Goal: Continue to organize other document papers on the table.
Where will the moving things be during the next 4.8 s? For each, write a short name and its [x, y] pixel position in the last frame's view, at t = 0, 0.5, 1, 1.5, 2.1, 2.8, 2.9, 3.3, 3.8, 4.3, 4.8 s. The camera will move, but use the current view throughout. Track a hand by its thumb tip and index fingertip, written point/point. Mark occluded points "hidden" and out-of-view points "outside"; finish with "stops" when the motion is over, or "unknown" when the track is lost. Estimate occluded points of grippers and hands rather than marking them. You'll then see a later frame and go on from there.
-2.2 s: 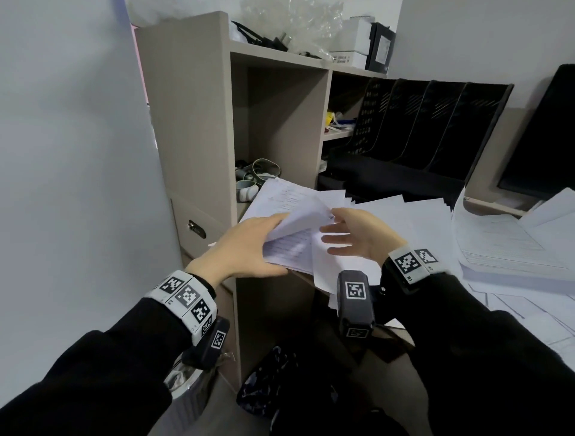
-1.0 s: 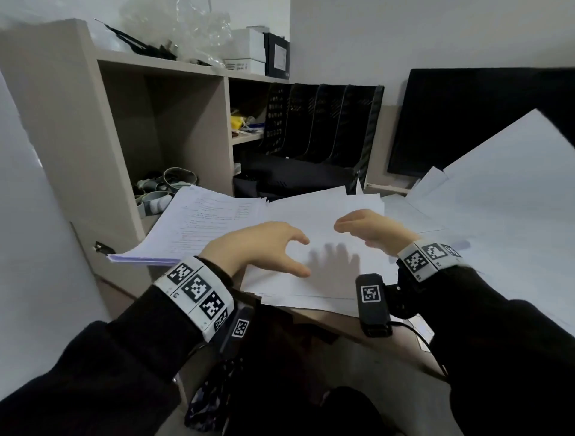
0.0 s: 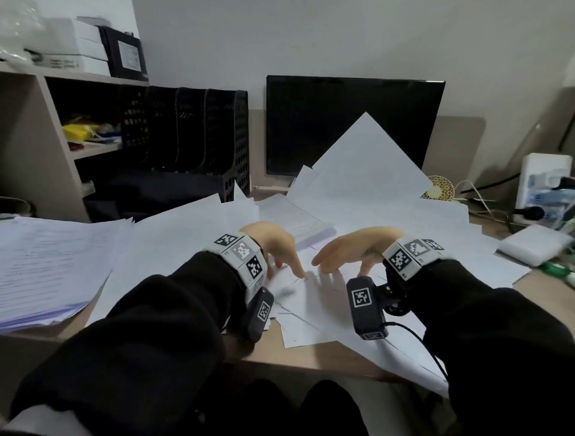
bunch of printed forms: [323, 292] [324, 272] [277, 227] [238, 266] [214, 255] [200, 245] [198, 243] [216, 205] [256, 162] [257, 156] [229, 191]
left hand: [307, 280]/[288, 266] [292, 231]/[302, 221] [247, 136]/[258, 129] [199, 198]/[193, 186] [155, 192]/[152, 175] [174, 178]/[184, 217] [184, 218]/[157, 202] [182, 176]/[172, 155] [207, 138]/[199, 131] [221, 167]/[221, 155] [197, 199]/[205, 189]
right hand: [325, 271]/[317, 262] [334, 258]/[331, 263] [328, 232]/[334, 246] [300, 221]/[302, 228] [289, 190]/[290, 181] [235, 272]/[246, 279] [235, 274]/[245, 280] [271, 202]/[276, 199] [304, 187]/[303, 194] [308, 214]/[306, 198] [304, 264]/[313, 236]

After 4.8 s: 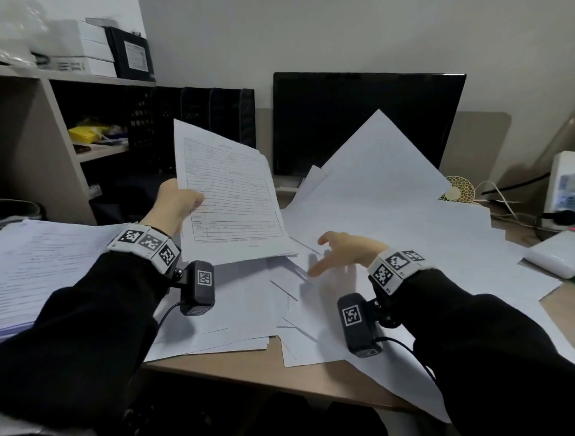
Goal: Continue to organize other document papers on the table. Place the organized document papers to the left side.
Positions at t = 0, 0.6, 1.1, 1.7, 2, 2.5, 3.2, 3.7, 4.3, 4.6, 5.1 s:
bunch of printed forms: [229, 196] [224, 187] [251, 207] [305, 225] stops
bunch of blank white sheets: [377, 216] [365, 212] [361, 167] [335, 137] [347, 137] [286, 139] [302, 152] [309, 149] [289, 159] [278, 155] [176, 255]
left hand: [199, 203]/[207, 192] [194, 199]/[201, 184] [224, 208]/[222, 193] [343, 218]/[303, 148] [320, 189]/[304, 144] [246, 129]/[248, 127] [258, 128]/[252, 116] [272, 132]/[266, 126] [260, 127]/[244, 116] [233, 146]/[207, 125] [135, 235]/[135, 207]
right hand: [309, 273]/[320, 241] [320, 241]/[322, 242] [381, 176]/[378, 175] [350, 156]/[349, 149] [354, 163]/[352, 150] [345, 155]/[356, 160] [343, 172]/[345, 167] [343, 174]/[348, 164] [336, 184]/[331, 181] [329, 172]/[324, 168] [256, 247]/[251, 252]

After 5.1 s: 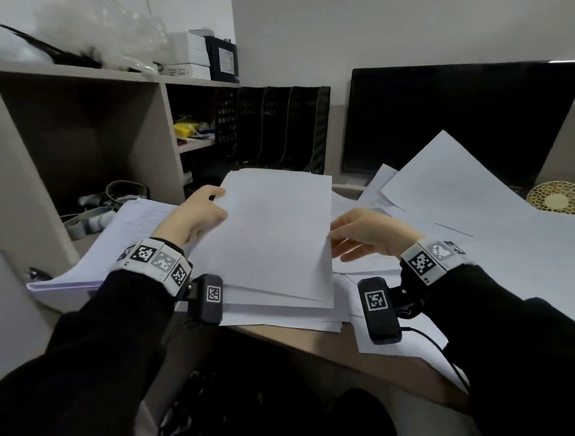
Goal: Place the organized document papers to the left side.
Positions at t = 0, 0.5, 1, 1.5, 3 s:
bunch of blank white sheets: [270, 234] [284, 222] stops
blank white sheet: [445, 184] [445, 184] [445, 184] [461, 172] [341, 160]
left hand: [226, 216]/[226, 192] [256, 257]/[257, 244] [363, 219]/[356, 211] [404, 185]/[395, 180] [300, 135]/[293, 127]
right hand: [331, 237]/[326, 242] [326, 259]/[316, 245] [417, 244]/[431, 242] [422, 243]/[428, 231] [418, 258]/[429, 227]

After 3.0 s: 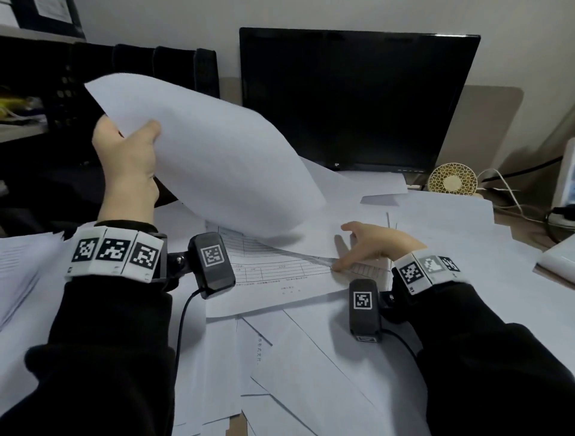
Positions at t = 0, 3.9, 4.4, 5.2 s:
blank white sheet: [220, 157] hidden [114, 132] [144, 146]
right hand: [332, 269]/[342, 225] [332, 275]/[343, 265] [360, 201]/[357, 204] [360, 122]/[353, 124]

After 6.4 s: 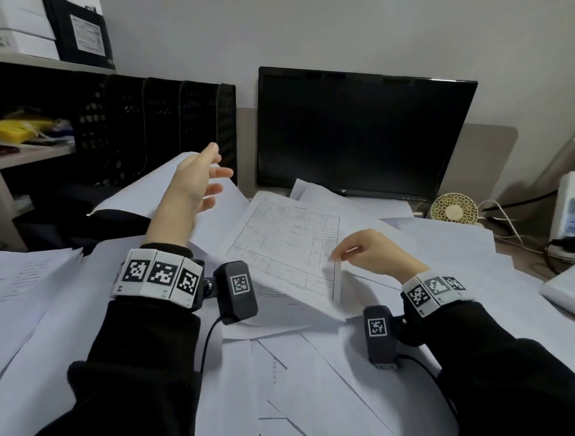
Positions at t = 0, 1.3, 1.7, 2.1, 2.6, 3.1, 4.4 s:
bunch of printed forms: [287, 252] [283, 258] [284, 256] [282, 235] [353, 172] [331, 124] [232, 172]
single printed form sheet: hidden hidden hidden hidden hidden [367, 262] [329, 240]
left hand: [213, 143]/[224, 155] [232, 154]/[239, 162] [237, 156]/[243, 166] [236, 157]/[242, 164] [250, 175]/[253, 187] [246, 151]/[270, 161] [201, 192]/[189, 169]
right hand: [354, 258]/[333, 260] [323, 288]/[336, 288] [304, 293]/[324, 290] [331, 249]/[340, 231] [400, 186]/[393, 168] [381, 186]/[373, 168] [327, 267]/[331, 260]

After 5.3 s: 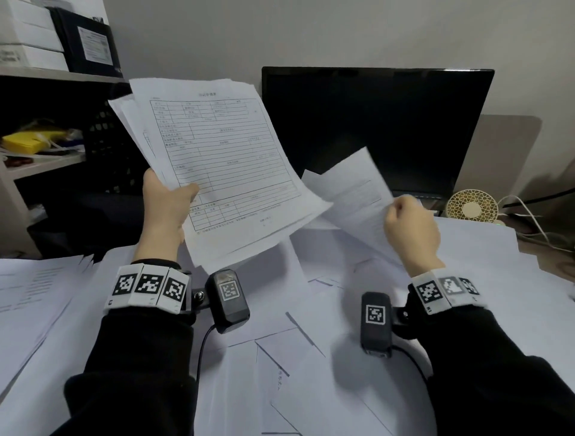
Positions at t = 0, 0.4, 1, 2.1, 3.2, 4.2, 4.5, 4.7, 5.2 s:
bunch of printed forms: [225, 166] [231, 165] [277, 181] [300, 193] [332, 205] [325, 221] [321, 222] [317, 215] [333, 143]
single printed form sheet: [359, 198] [399, 173] [405, 225] [305, 242] [339, 205] [330, 220] [326, 219] [323, 213] [340, 132]
left hand: [195, 190]/[180, 166] [204, 191]/[191, 167] [245, 197]/[238, 172] [274, 195]/[270, 150] [259, 164]/[263, 183] [283, 166]/[282, 175] [301, 202]/[292, 181] [289, 207]/[290, 187] [283, 167]/[275, 145]
right hand: [397, 203]/[393, 206] [426, 171]/[419, 166] [434, 166]/[422, 166] [318, 219]/[334, 177] [390, 195]/[390, 190] [367, 208]/[362, 202] [367, 211]/[362, 206] [361, 212]/[363, 207] [377, 183]/[372, 186]

